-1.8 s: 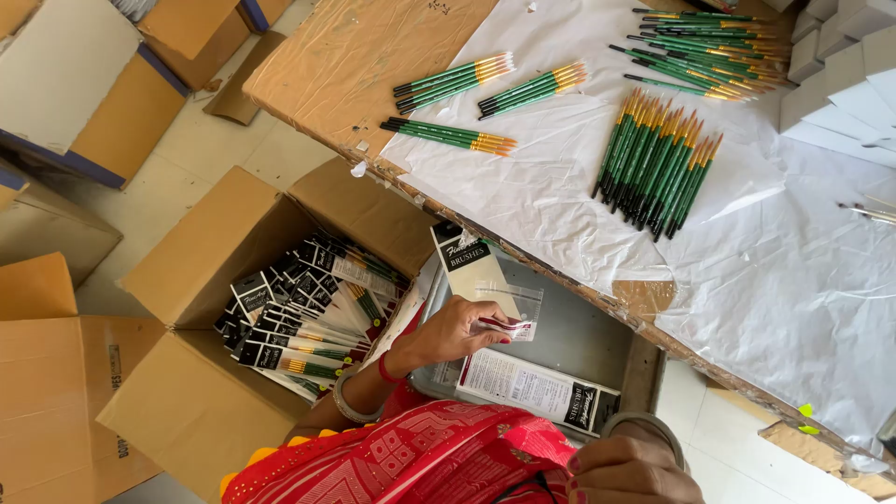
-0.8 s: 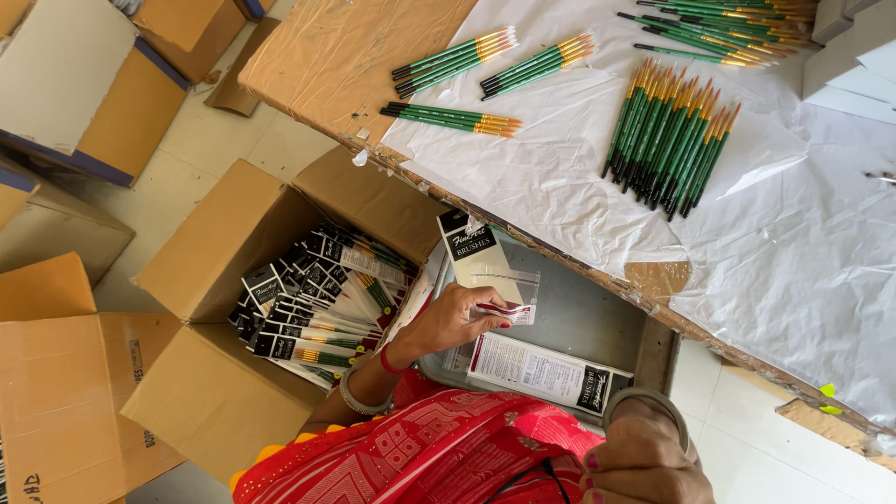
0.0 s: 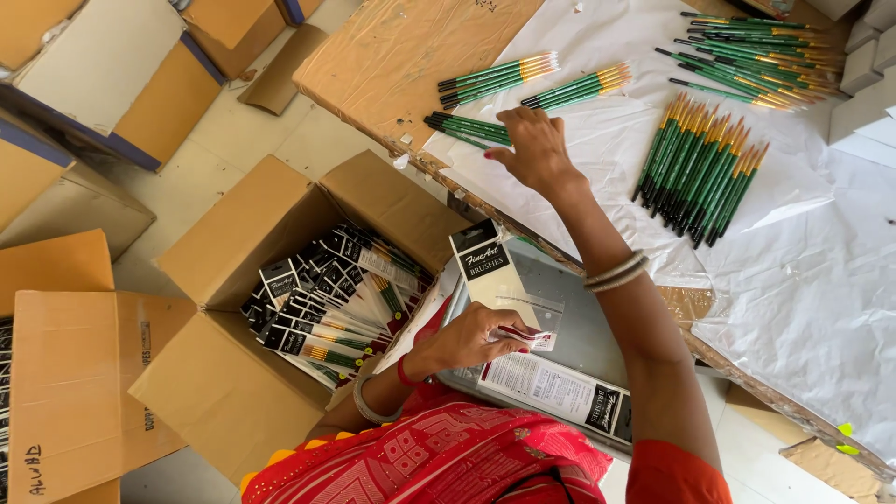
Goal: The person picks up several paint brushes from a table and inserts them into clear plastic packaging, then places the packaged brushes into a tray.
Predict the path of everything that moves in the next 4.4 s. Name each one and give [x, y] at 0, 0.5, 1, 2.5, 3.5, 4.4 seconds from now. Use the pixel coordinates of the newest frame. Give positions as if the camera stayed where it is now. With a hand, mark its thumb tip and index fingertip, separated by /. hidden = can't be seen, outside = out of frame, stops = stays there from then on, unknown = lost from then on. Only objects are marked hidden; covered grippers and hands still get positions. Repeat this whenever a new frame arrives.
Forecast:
clear brush packet with black label: [493, 283] [509, 295] [501, 273] [553, 263] [556, 296] [554, 321]
small bunch of green paint brushes: [483, 132] [507, 166] [502, 174] [616, 245] hidden hidden
left hand: [524, 351]/[524, 336] [530, 357]/[534, 344] [518, 335]/[518, 325] [580, 274]/[587, 241] [608, 319]/[654, 286] [587, 302]/[602, 283]
right hand: [492, 150]/[500, 113] [510, 167]/[514, 160] [495, 180]/[507, 169] [606, 218]/[579, 224] [535, 325]/[540, 306] [557, 333]/[558, 317]

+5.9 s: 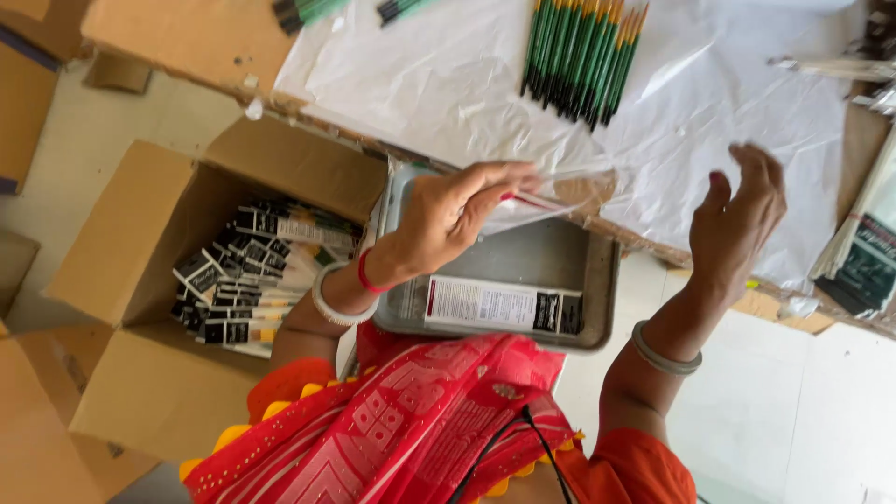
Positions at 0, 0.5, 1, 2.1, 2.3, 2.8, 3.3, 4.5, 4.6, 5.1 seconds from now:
clear brush packet with black label: [539, 200] [531, 210] [485, 212] [503, 232] stops
clear brush packet with black label: hidden hidden hidden hidden hidden [801, 210] [809, 195] [708, 191] [595, 188] [501, 190]
left hand: [502, 190]/[518, 163] [492, 193]/[486, 188] [464, 152]/[480, 147] [619, 235]/[663, 237] [753, 242]/[791, 239] [728, 272]/[742, 261] [787, 235]/[791, 233] [610, 221]/[628, 95] [589, 213]/[598, 111] [509, 168]/[509, 106]
right hand: [718, 161]/[744, 149] [561, 201]/[566, 199] [552, 161]/[540, 151] [562, 312]/[579, 281] [639, 322]/[664, 305] [710, 304]/[756, 300] [766, 279]/[777, 266] [738, 204]/[785, 184] [612, 191]/[646, 157] [549, 108]/[532, 118]

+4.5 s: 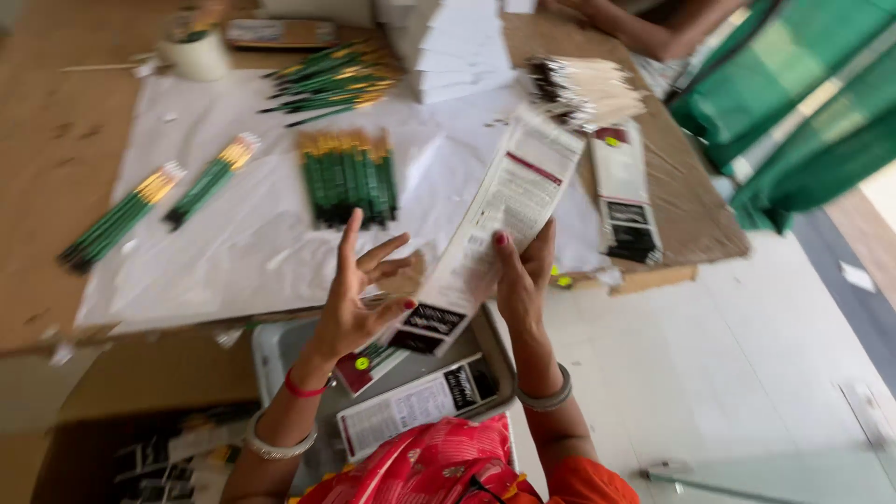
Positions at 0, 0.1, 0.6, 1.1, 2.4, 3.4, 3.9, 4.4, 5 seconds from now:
clear brush packet with black label: [490, 231] [415, 275] [337, 321] [310, 306] [299, 296] [296, 283] [299, 284] [294, 290] [366, 309]
small bunch of green paint brushes: [211, 182] [211, 182] [211, 182] [211, 182] [341, 193] [300, 270] [295, 270] [300, 290] hidden
left hand: [410, 305]/[364, 215] [399, 305]/[352, 236] [325, 306]/[292, 266] [303, 308]/[303, 297] [299, 308]/[286, 279] [311, 288]/[291, 291] [310, 289]/[294, 291] [297, 304]/[288, 308] [282, 290]/[294, 270]
right hand: [507, 232]/[530, 200] [424, 272]/[434, 233] [339, 243]/[339, 253] [275, 219]/[273, 238] [320, 198]/[350, 228] [403, 177]/[385, 198] [287, 232]/[290, 209] [343, 299]/[351, 258] [384, 331]/[375, 313]

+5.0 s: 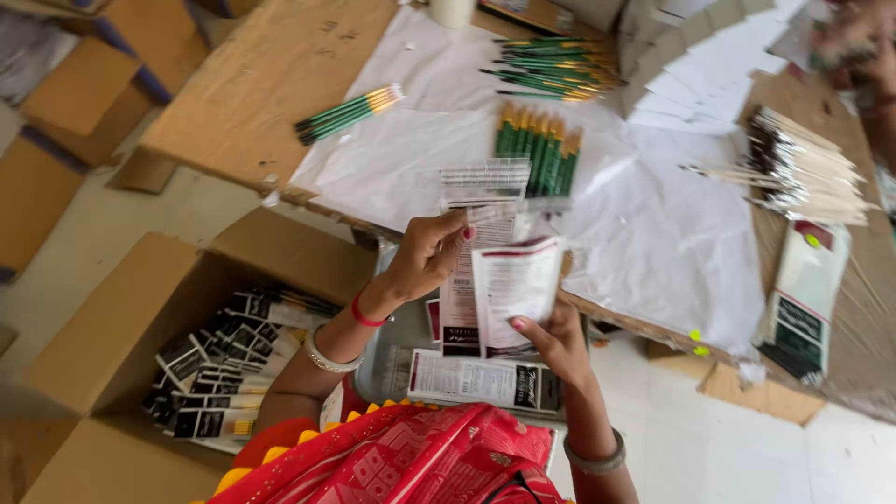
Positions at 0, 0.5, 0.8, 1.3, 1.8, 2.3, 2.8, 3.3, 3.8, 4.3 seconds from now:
clear brush packet with black label: [515, 294] [471, 339] stops
clear brush packet with black label: [469, 273] [500, 247] [500, 255] [464, 245] [430, 223] [438, 250] [435, 252] [456, 241] [470, 257] [495, 252]
small bunch of green paint brushes: [347, 113] [347, 113] [347, 113] [347, 113] [347, 113] [366, 122] [448, 54] [558, 221] [486, 233] [490, 261]
left hand: [458, 237]/[474, 225] [503, 275]/[507, 242] [493, 271]/[499, 240] [470, 266]/[468, 225] [413, 211]/[415, 197] [414, 222]/[416, 217] [412, 222]/[409, 214] [448, 260]/[467, 233] [472, 264]/[470, 254] [484, 269]/[472, 262]
right hand: [515, 322]/[514, 301] [509, 278]/[508, 234] [529, 233]/[515, 240] [486, 203]/[484, 231] [450, 229]/[447, 218] [380, 139]/[362, 123] [435, 71]/[447, 83] [571, 191]/[548, 221] [565, 137]/[535, 168] [477, 291]/[488, 255]

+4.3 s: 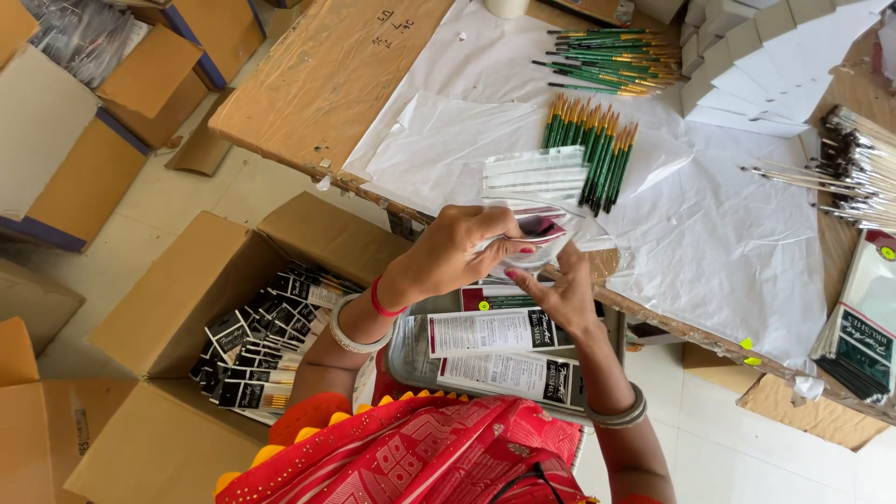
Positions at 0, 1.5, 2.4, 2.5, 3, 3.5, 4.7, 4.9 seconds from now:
clear brush packet with black label: [535, 231] [500, 328] [500, 328] [500, 328] [497, 333] [507, 342] [499, 339] [499, 339]
clear brush packet with black label: hidden [537, 277] [510, 297] [533, 303] [536, 285] [476, 273] [535, 297] [535, 297]
left hand: [525, 246]/[514, 238] [528, 298]/[544, 273] [492, 281]/[453, 220] [482, 289]/[448, 239] [495, 328]/[485, 287] [496, 353]/[507, 332] [504, 203]/[508, 199] [498, 207]/[501, 204]
right hand: [512, 271]/[526, 236] [547, 295]/[535, 275] [538, 343]/[540, 331] [558, 340]/[564, 319] [567, 309]/[565, 303] [543, 271]/[549, 260] [585, 154]/[633, 161] [597, 163]/[626, 173]

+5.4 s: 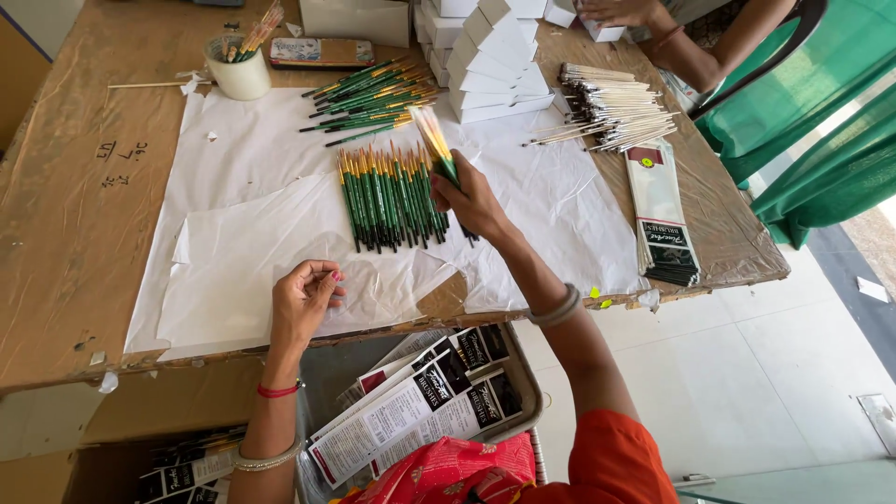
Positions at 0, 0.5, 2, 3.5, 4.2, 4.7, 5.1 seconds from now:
large handful of green paint brushes: [445, 168] [459, 256] [449, 254] [435, 241] [437, 243] [460, 233] [472, 244]
single green paint brush: hidden hidden hidden [392, 243] [348, 135] [234, 58] [179, 21]
left hand: [333, 271]/[336, 266] [467, 259]/[463, 246] [445, 250]/[451, 248] [425, 242]/[430, 233] [319, 113]/[326, 102] outside outside
right hand: [436, 176]/[439, 178] [435, 298]/[427, 287] [424, 300]/[421, 276] [418, 292]/[410, 279] [417, 284]/[406, 276] [436, 264]/[428, 265] [439, 275]/[431, 270]

